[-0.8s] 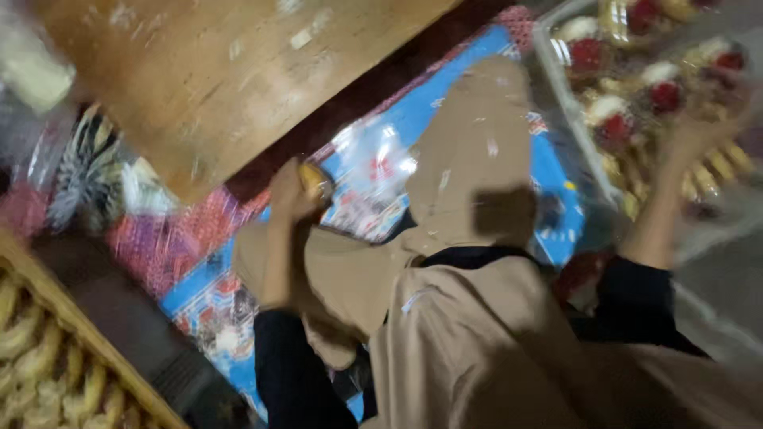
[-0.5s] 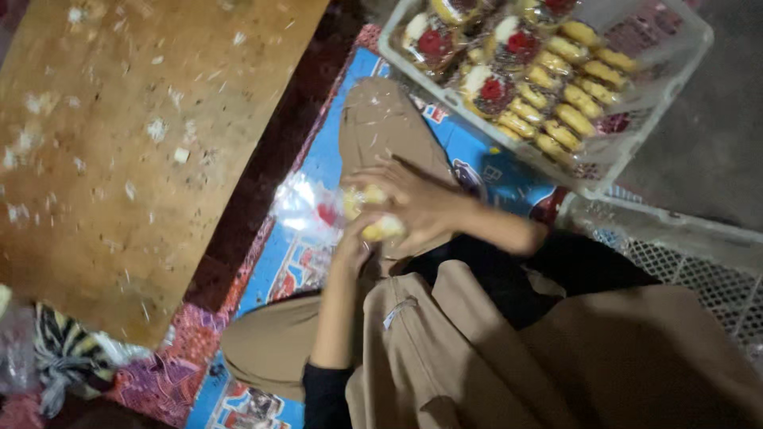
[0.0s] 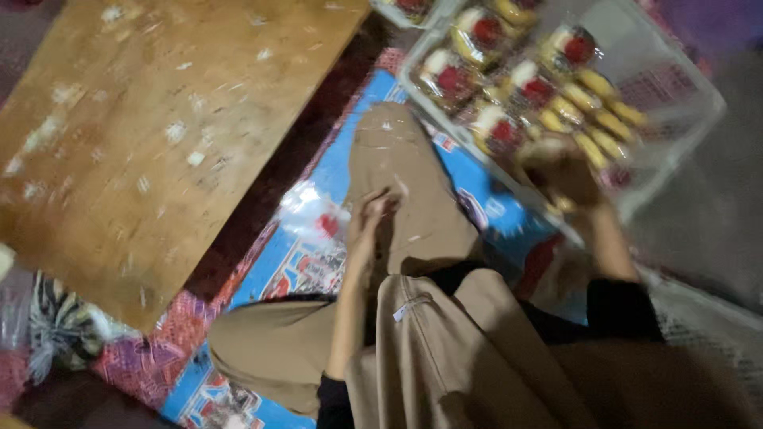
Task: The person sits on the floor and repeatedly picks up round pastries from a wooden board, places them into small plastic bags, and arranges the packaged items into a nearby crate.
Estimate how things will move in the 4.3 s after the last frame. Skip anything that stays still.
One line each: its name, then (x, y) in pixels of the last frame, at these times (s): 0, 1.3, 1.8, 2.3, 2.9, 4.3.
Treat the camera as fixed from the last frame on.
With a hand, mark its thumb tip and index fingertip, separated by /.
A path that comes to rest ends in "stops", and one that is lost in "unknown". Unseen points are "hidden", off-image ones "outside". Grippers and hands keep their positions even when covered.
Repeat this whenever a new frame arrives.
plastic bag with grater and cheese: (111, 328) (111, 328) (111, 328) (111, 328) (137, 349) outside
left hand: (375, 206)/(381, 194) (374, 342)/(326, 303) outside (105, 303)/(111, 349) (143, 337)/(151, 342) outside
right hand: (551, 153)/(563, 133) (392, 329)/(373, 328) outside (296, 276)/(286, 275) (306, 254)/(298, 249) (333, 244)/(322, 243)

